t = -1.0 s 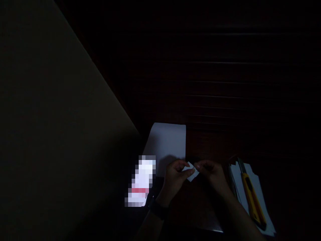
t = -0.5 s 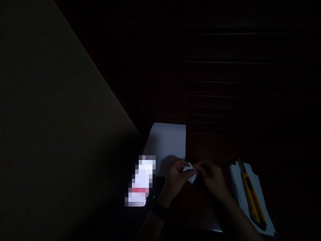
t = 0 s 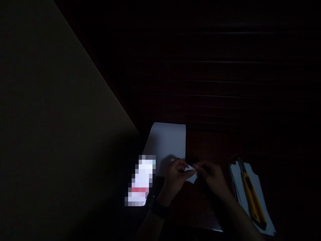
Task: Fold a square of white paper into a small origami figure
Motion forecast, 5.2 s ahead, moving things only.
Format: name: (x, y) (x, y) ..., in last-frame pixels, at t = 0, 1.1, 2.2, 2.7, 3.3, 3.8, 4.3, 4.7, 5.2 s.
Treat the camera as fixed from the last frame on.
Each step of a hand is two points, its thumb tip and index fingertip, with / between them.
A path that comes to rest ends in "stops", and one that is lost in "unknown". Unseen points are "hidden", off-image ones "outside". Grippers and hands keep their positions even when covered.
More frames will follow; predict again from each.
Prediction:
left hand: (194, 171)/(188, 169) (196, 175)/(188, 170) (193, 170)/(191, 167) (193, 172)/(189, 176) (194, 172)/(188, 177) (195, 173)/(189, 176) (194, 171)/(192, 165) (192, 172)/(188, 161) (190, 170)/(188, 161)
right hand: (197, 166)/(195, 167) (196, 169)/(194, 172) (194, 173)/(192, 164) (194, 175)/(192, 166) (194, 177)/(193, 167) (195, 175)/(194, 165) (196, 169)/(196, 159) (197, 169)/(194, 161) (197, 168)/(195, 162)

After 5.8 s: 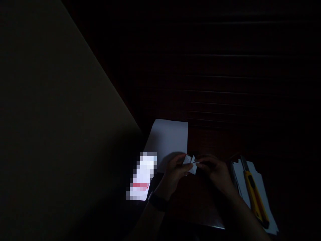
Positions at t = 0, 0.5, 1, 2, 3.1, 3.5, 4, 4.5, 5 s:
small folded white origami paper: (190, 164) (190, 166) (191, 169) (193, 171) (192, 169) (193, 170) (193, 170) (189, 163) (192, 164)
left hand: (192, 165)/(189, 156) (193, 168)/(191, 160) (196, 171)/(193, 163) (196, 173)/(195, 163) (195, 172)/(196, 164) (195, 173)/(196, 165) (196, 170)/(196, 164) (193, 162)/(192, 158) (195, 163)/(193, 159)
right hand: (199, 164)/(198, 162) (198, 168)/(196, 166) (201, 170)/(199, 167) (209, 177)/(199, 175) (202, 172)/(199, 171) (201, 175)/(201, 173) (202, 174)/(201, 171) (205, 165)/(202, 173) (200, 166)/(199, 171)

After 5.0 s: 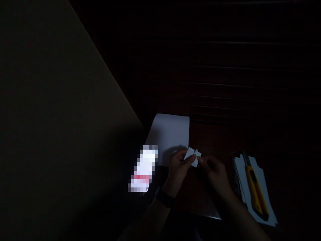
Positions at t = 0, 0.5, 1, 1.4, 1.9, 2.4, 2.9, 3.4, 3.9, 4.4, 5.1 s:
small folded white origami paper: (193, 157) (193, 159) (193, 158) (193, 158) (195, 158) (198, 160) (198, 165) (200, 167) (199, 167) (199, 168) (199, 172)
left hand: (196, 156)/(194, 152) (195, 157)/(194, 154) (195, 157)/(195, 154) (196, 157)/(194, 154) (196, 158)/(195, 155) (197, 157)/(199, 157) (197, 157)/(198, 163) (199, 161)/(200, 162) (197, 160)/(199, 161) (198, 161)/(200, 164) (204, 169)/(202, 164)
right hand: (201, 159)/(200, 164) (202, 159)/(200, 163) (202, 159)/(200, 162) (202, 160)/(201, 162) (200, 159)/(199, 161) (203, 159)/(201, 160) (200, 161)/(201, 161) (206, 159)/(206, 158) (204, 158)/(206, 161) (204, 159)/(206, 163) (203, 161)/(205, 166)

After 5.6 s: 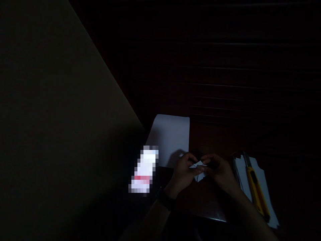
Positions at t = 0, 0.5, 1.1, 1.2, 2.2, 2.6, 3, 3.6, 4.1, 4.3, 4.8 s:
small folded white origami paper: (200, 171) (202, 174) (201, 172) (202, 172) (195, 158) (194, 163) (197, 163) stops
left hand: (204, 169)/(198, 162) (206, 172)/(204, 170) (200, 162)/(200, 168) (200, 162)/(200, 168) (195, 156)/(193, 153) (195, 157)/(195, 162) (197, 160)/(197, 159) (199, 161)/(199, 160) (199, 162)/(198, 160) (199, 161)/(199, 160) (202, 165)/(200, 154)
right hand: (202, 166)/(203, 159) (207, 169)/(208, 165) (206, 163)/(209, 159) (206, 163)/(209, 158) (204, 163)/(200, 161) (203, 165)/(199, 163) (204, 162)/(201, 161) stops

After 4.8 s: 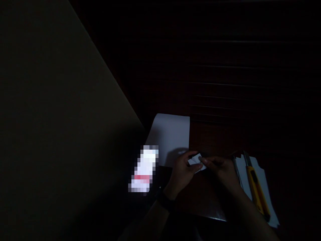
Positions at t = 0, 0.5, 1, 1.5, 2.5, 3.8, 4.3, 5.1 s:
small folded white origami paper: (197, 162) (196, 161) (195, 160) (195, 162) (195, 161) (198, 177) (196, 168) (195, 168)
left hand: (202, 165)/(200, 154) (202, 162)/(200, 159) (202, 162)/(200, 160) (200, 162)/(199, 161) (199, 161)/(197, 160) (203, 175)/(200, 164) (200, 163)/(197, 160) (199, 161)/(196, 161)
right hand: (205, 160)/(203, 160) (205, 159)/(204, 160) (205, 157)/(204, 161) (206, 158)/(203, 163) (206, 157)/(203, 159) (203, 167)/(198, 170) (202, 167)/(201, 158) (201, 167)/(202, 157)

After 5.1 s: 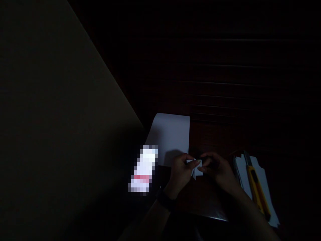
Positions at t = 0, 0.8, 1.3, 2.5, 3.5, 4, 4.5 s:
small folded white origami paper: (196, 167) (196, 164) (197, 158) (194, 154) (196, 164) (214, 180) (236, 193)
left hand: (199, 160)/(196, 161) (196, 157)/(196, 153) (197, 159)/(195, 157) (196, 160)/(189, 148) (198, 169)/(192, 157) (218, 191)/(208, 173) (247, 210)/(228, 185)
right hand: (202, 167)/(202, 157) (203, 163)/(205, 153) (203, 160)/(205, 154) (202, 160)/(200, 158) (204, 171)/(201, 167) (224, 193)/(220, 186) (250, 209)/(249, 200)

